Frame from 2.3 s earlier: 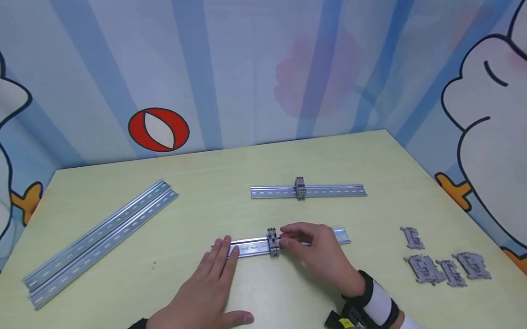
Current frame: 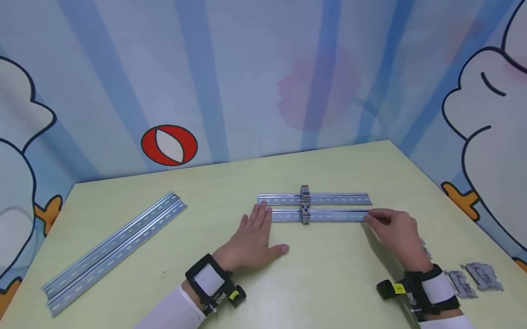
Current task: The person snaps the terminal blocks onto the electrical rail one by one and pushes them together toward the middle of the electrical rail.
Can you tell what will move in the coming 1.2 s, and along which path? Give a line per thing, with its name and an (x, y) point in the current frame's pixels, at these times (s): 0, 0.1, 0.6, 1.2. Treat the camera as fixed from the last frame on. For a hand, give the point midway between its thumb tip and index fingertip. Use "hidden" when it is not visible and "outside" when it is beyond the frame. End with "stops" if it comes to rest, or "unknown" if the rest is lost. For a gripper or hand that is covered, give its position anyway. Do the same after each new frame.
left hand: (277, 221) (274, 220) (233, 218) unknown
right hand: (358, 210) (358, 207) (322, 206) unknown

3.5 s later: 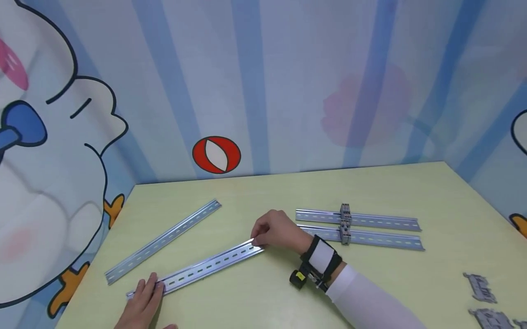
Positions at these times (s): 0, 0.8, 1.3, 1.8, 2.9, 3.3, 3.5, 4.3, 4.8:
slotted metal rail: (200, 270) (278, 285) (322, 286) (331, 280) stops
grey terminal block: (480, 287) (480, 287) (480, 287) hidden (477, 282) (459, 276) (458, 275) (414, 271) (406, 278)
left hand: (179, 294) (244, 298) (285, 296) (294, 293) (293, 292) unknown
right hand: (253, 236) (329, 262) (373, 269) (417, 250) (457, 275) (439, 269) (438, 267) (403, 268) (397, 274)

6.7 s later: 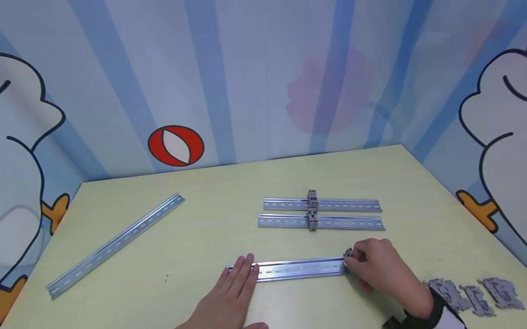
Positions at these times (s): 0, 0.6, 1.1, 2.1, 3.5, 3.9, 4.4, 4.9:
grey terminal block: (348, 260) (317, 261) (296, 264) (281, 269) stops
grey terminal block: (444, 293) (444, 293) (444, 293) (444, 293) hidden (419, 266) (403, 256) (387, 255)
grey terminal block: (455, 295) (455, 295) (455, 295) (455, 295) hidden (427, 283) (427, 278) (427, 278)
right hand: (344, 257) (316, 260) (296, 261) (283, 258) unknown

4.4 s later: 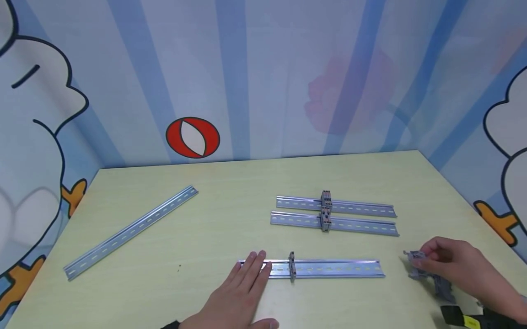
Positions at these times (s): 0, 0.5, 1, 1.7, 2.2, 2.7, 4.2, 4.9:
grey terminal block: (417, 263) (402, 260) (381, 268) (376, 264) (374, 265) (373, 265) (321, 266) (299, 266)
right hand: (403, 253) (385, 251) (371, 260) (371, 257) (364, 256) (362, 253) (315, 257) (297, 260)

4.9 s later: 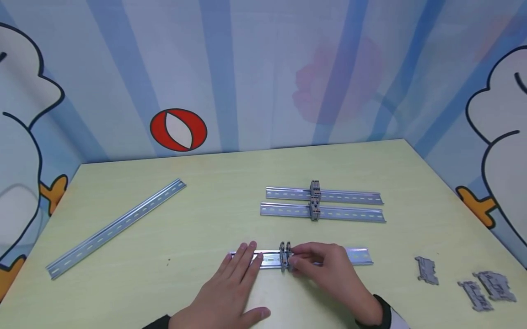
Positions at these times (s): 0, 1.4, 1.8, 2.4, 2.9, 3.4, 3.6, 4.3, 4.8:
grey terminal block: (427, 271) (427, 271) (419, 266) (409, 260) (395, 256) (380, 255) (379, 254) (373, 254) (370, 252)
right hand: (287, 250) (392, 227) unknown

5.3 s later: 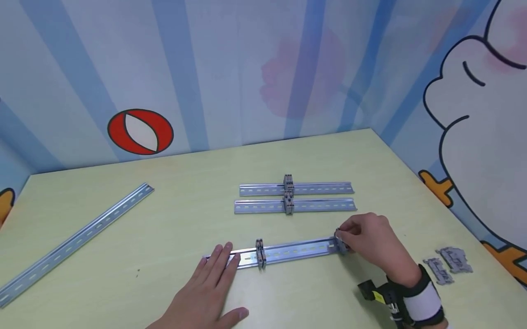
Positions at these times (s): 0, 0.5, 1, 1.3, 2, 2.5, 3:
grey terminal block: (340, 242) (329, 244) (307, 246) (300, 247) (277, 249) (270, 251) (266, 253)
right hand: (330, 229) (321, 231) (301, 235) (294, 235) (275, 240) (269, 243) (267, 244)

